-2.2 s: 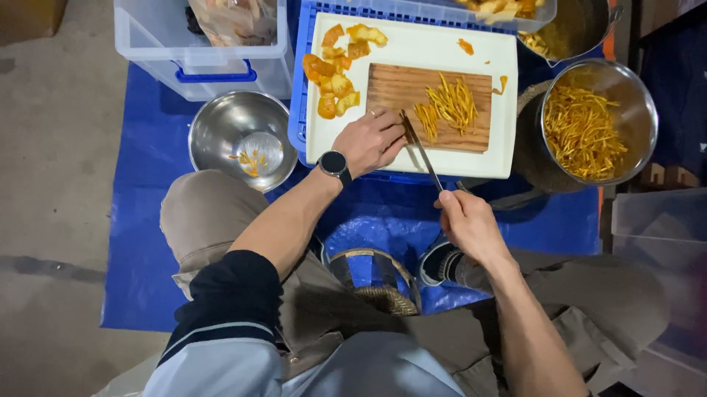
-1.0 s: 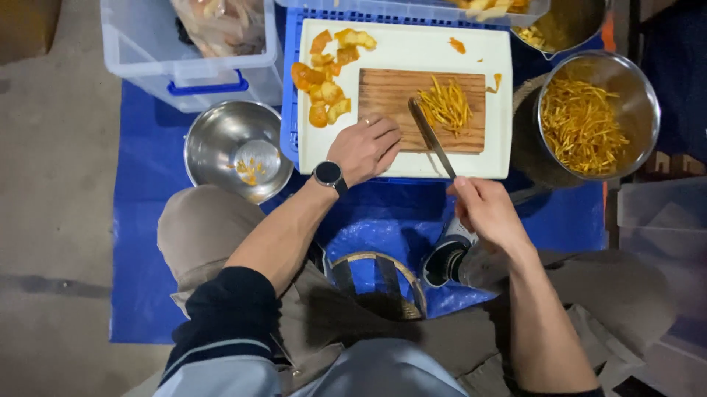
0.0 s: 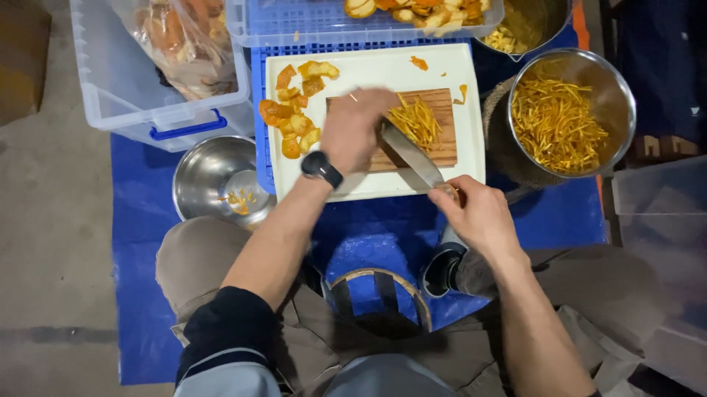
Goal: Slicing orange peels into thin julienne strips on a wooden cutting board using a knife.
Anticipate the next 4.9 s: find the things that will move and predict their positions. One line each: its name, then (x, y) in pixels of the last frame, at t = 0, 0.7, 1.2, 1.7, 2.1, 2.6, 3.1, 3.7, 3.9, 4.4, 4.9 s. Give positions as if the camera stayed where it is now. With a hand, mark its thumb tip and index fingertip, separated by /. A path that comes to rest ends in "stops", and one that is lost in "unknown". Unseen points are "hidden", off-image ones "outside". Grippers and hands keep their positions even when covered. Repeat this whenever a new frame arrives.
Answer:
kitchen knife: (429, 172) (433, 172) (431, 173) (435, 173) (416, 186) (414, 191) (409, 192) stops
orange peel piece with pale pith: (309, 139) (309, 139) (309, 139) (316, 119) (377, 148) (374, 151) (371, 150) (373, 153) (366, 151) (366, 154) (372, 150)
left hand: (371, 111)/(400, 101) (310, 120)/(311, 105) (302, 125)/(309, 122) (306, 122)/(311, 118) (367, 155)/(373, 146) (369, 159)/(363, 161) (369, 157)/(365, 157) (371, 152)/(371, 140) (359, 151)/(362, 136) (357, 153)/(347, 146) (371, 154)/(369, 157)
right hand: (431, 194)/(445, 192) (444, 180)/(434, 197) (440, 182)/(431, 196) (445, 182)/(438, 201) (429, 196)/(419, 216) (427, 200)/(418, 222) (421, 203)/(415, 225) (419, 200)/(415, 230) (418, 201)/(418, 234) (418, 206)/(406, 224) (421, 206)/(407, 222)

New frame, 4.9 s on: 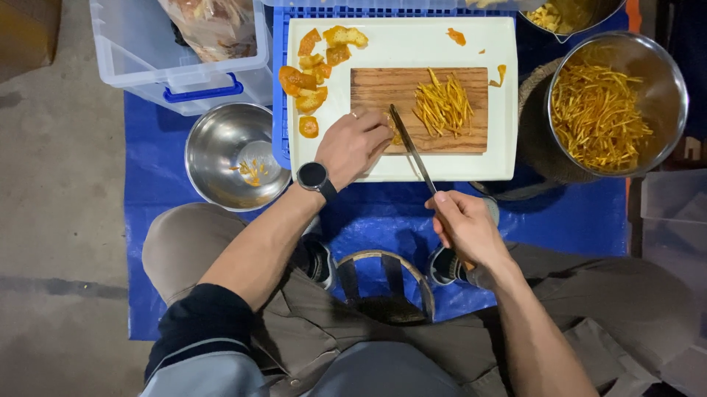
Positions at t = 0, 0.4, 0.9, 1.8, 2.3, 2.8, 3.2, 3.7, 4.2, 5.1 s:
kitchen knife: (429, 182) (430, 182) (427, 187) (420, 159) (439, 137) (424, 147) (530, 100) (580, 114) (591, 120) (582, 121)
orange peel piece with pale pith: (394, 131) (396, 131) (393, 132) (386, 137) (382, 139) (382, 139) (382, 139) (382, 139) (382, 139) hidden
thin orange peel scrap: hidden hidden hidden hidden (379, 88) (379, 88) (373, 86) hidden hidden (491, 67)
left hand: (393, 135)/(390, 139) (396, 138)/(394, 137) (396, 137)/(394, 137) (395, 138)/(395, 133) (373, 103)/(372, 85) (357, 75)/(371, 62) (375, 112)/(376, 80) (389, 75)/(392, 81) (393, 36)/(386, 44) (434, 18)/(436, 41)
right hand: (443, 195)/(426, 210) (440, 193)/(427, 218) (436, 201)/(435, 215) (426, 172)/(430, 181) (436, 155)/(450, 152) (427, 171)/(436, 166) (537, 140)/(548, 139) (586, 154)/(591, 156) (590, 160)/(586, 163) (582, 154)/(581, 160)

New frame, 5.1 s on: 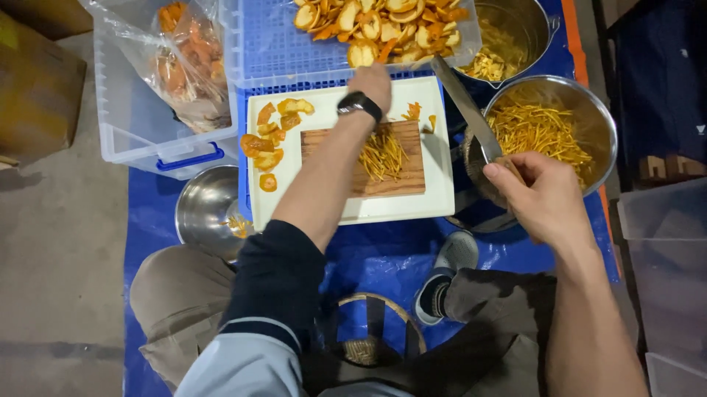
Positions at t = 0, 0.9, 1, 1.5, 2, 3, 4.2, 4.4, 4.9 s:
kitchen knife: (488, 142) (387, 194) (385, 195) (381, 201) (377, 209) (381, 199) (374, 200) (366, 191) (377, 206)
left hand: (378, 68)/(385, 85) (344, 174)/(344, 164) (347, 170)/(344, 166) (348, 173)/(345, 168) (342, 170)/(341, 168) (343, 169)/(344, 169) (342, 166)/(342, 168) (338, 164)/(339, 172) (346, 169)/(344, 174)
right hand: (492, 170)/(496, 176) (400, 204)/(394, 214) (397, 206)/(389, 219) (396, 215)/(387, 224) (387, 220)/(385, 229) (391, 213)/(385, 224) (382, 214)/(386, 238) (373, 202)/(373, 219) (384, 219)/(387, 242)

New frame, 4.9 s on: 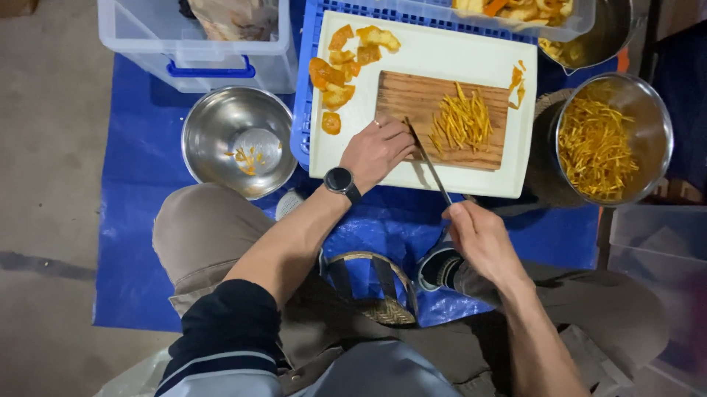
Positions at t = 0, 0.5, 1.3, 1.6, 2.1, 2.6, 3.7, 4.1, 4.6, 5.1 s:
kitchen knife: (443, 190) (443, 185) (440, 179) (440, 179) (434, 174) (439, 181) (430, 177) (435, 188) (451, 179) (482, 167)
left hand: (423, 143)/(412, 147) (415, 142)/(405, 143) (417, 138)/(407, 141) (418, 138)/(406, 138) (418, 132)/(407, 134) (418, 135)/(410, 134) (415, 134)/(404, 138) (413, 136)/(405, 135) (407, 139)/(405, 136) (440, 141)/(442, 133)
right hand: (454, 207)/(445, 229) (457, 203)/(443, 223) (455, 196)/(438, 211) (459, 199)/(441, 215) (447, 192)/(435, 212) (456, 199)/(442, 220) (445, 195)/(431, 210) (450, 202)/(439, 234) (465, 198)/(453, 225) (492, 189)/(482, 201)

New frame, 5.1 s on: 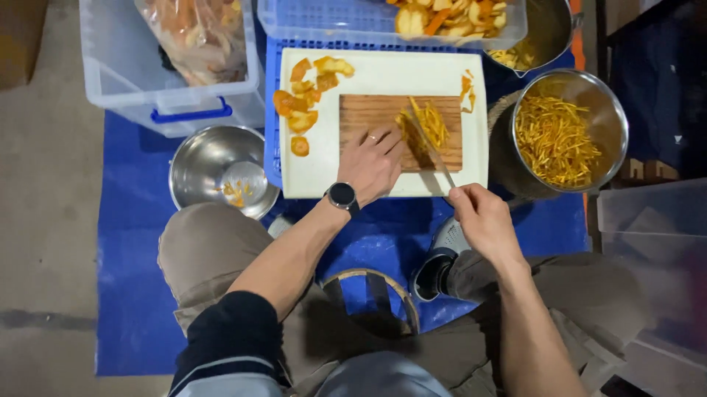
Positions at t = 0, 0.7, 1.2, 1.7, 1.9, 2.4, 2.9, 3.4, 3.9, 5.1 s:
kitchen knife: (444, 171) (442, 173) (447, 191) (439, 187) (438, 185) (439, 190) (425, 195) stops
broad orange peel piece: (303, 120) (303, 120) (303, 120) (308, 116) (311, 114) (317, 109) (380, 136) (372, 133) (378, 127) (375, 118)
small orange peel piece: hidden hidden hidden hidden hidden hidden hidden (377, 144) hidden (313, 160)
left hand: (402, 152)/(404, 145) (411, 136)/(429, 128) (231, 48)/(234, 31) (310, 115)/(316, 111) (304, 116)/(312, 115) (297, 110)/(309, 84) (372, 139)/(381, 111) (362, 141)/(369, 101) (380, 152)/(377, 114) (302, 114)/(306, 115)
right hand: (455, 190)/(450, 202) (446, 193)/(458, 191) (460, 196)/(445, 213) (453, 193)/(440, 216) (448, 193)/(438, 219) (448, 202)/(441, 229) (438, 202)/(422, 221) (437, 202)/(423, 218) (438, 201)/(423, 216) (433, 205)/(419, 216)

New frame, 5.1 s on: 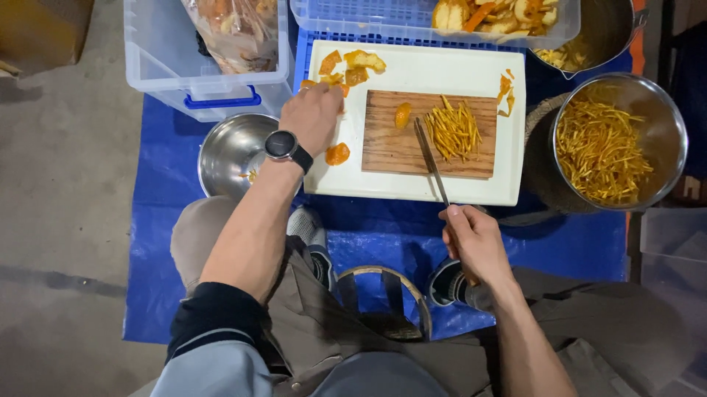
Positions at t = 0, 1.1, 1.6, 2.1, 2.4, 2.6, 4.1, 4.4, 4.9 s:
kitchen knife: (443, 194) (450, 199) (445, 197) (435, 200) (427, 180) (429, 188) (426, 179) (435, 196) (426, 187)
broad orange peel piece: (402, 115) (412, 145) (411, 144) hidden hidden hidden hidden hidden hidden
left hand: (328, 108)/(333, 109) (408, 143)/(408, 140) (411, 145)/(409, 144) (410, 144)/(405, 146) (411, 142)/(401, 148) (412, 141)/(404, 146) stops
right hand: (454, 208)/(440, 219) (466, 205)/(453, 230) (452, 209)/(444, 238) (446, 213)/(437, 232) (431, 193)/(434, 217) (432, 200)/(436, 227) (428, 194)/(430, 217) (446, 212)/(433, 233) (438, 197)/(431, 238)

